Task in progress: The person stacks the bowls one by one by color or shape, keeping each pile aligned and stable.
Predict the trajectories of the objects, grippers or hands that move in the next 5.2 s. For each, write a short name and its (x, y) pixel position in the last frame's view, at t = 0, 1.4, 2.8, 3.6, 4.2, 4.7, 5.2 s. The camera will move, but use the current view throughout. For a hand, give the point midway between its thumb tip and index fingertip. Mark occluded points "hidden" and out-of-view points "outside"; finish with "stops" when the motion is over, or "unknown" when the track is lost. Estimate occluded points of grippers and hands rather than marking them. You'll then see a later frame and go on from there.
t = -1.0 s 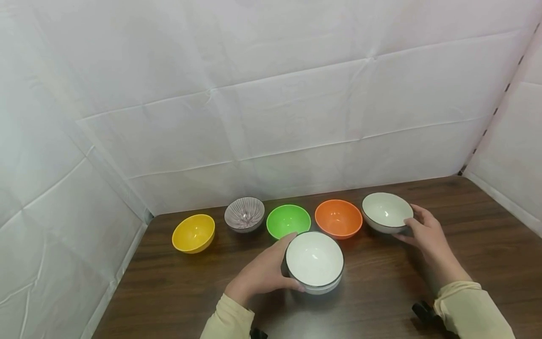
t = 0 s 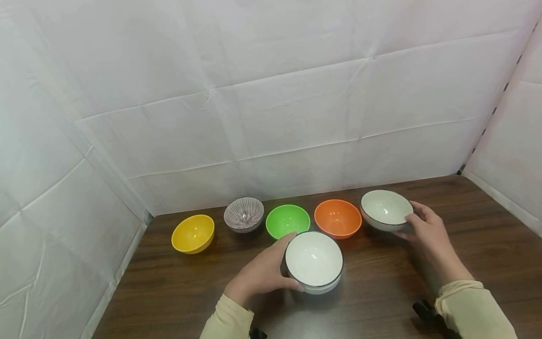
white bowl with dark rim: (387, 210) (386, 207) (377, 207) (371, 209) (366, 210) (363, 211) (358, 213)
right hand: (406, 206) (405, 204) (397, 201) (390, 202) (385, 203) (381, 204) (377, 204)

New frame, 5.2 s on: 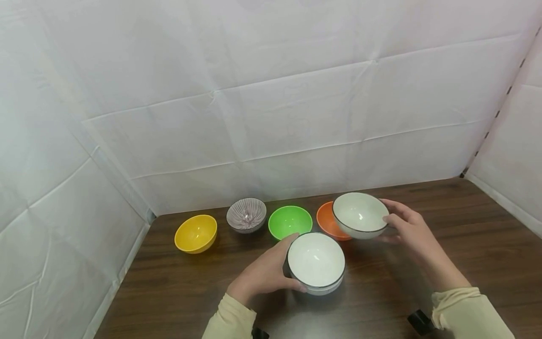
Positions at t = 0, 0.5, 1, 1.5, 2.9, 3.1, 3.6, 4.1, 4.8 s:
white bowl with dark rim: (361, 215) (354, 216) (347, 220) (340, 225) (321, 237) (320, 238) (317, 239) (316, 243) (316, 247)
right hand: (380, 206) (373, 206) (365, 209) (357, 213) (338, 224) (337, 224) (332, 227) (331, 238) (331, 243)

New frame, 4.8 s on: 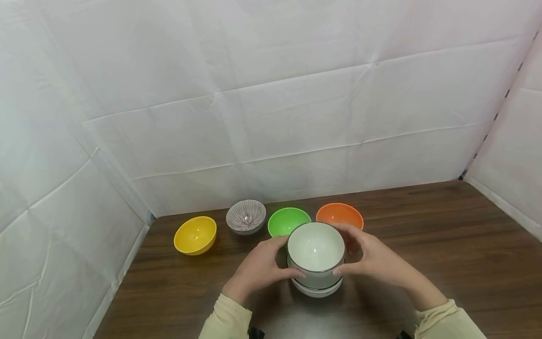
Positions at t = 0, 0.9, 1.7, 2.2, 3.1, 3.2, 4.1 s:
white bowl with dark rim: (316, 249) (316, 253) (316, 256) stops
right hand: (330, 245) (330, 248) (330, 253) stops

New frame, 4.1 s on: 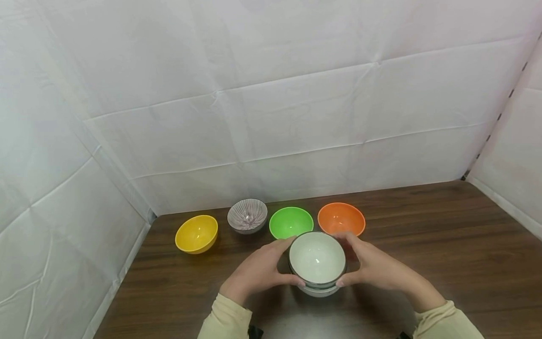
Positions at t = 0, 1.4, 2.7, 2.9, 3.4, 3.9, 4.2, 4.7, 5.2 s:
right hand: (331, 255) (331, 255) (338, 249) (340, 247) (342, 237) (350, 223) (357, 217) (363, 215) (363, 217)

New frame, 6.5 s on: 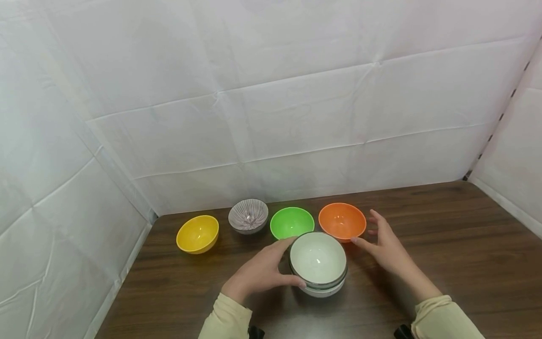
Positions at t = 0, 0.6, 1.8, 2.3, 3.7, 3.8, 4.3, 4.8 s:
right hand: (360, 220) (358, 221) (354, 226) (353, 228) (356, 231) (357, 230) (357, 227) (357, 225)

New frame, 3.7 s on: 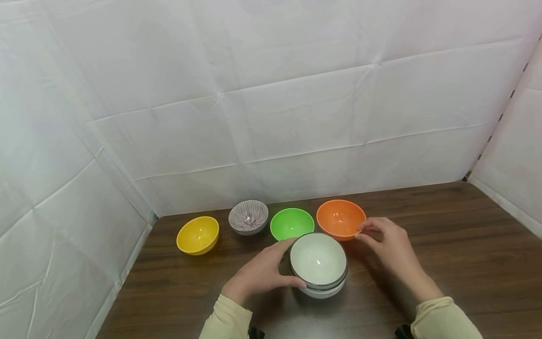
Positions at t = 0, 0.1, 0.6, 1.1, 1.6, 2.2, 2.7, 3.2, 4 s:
orange plastic bowl: (341, 219) (340, 218) (340, 216) (338, 213) (333, 214) (329, 214) (320, 228) (317, 237) (315, 244)
right hand: (356, 232) (357, 231) (357, 228) (357, 226) (353, 227) (352, 228) (346, 237) (343, 244) (341, 251)

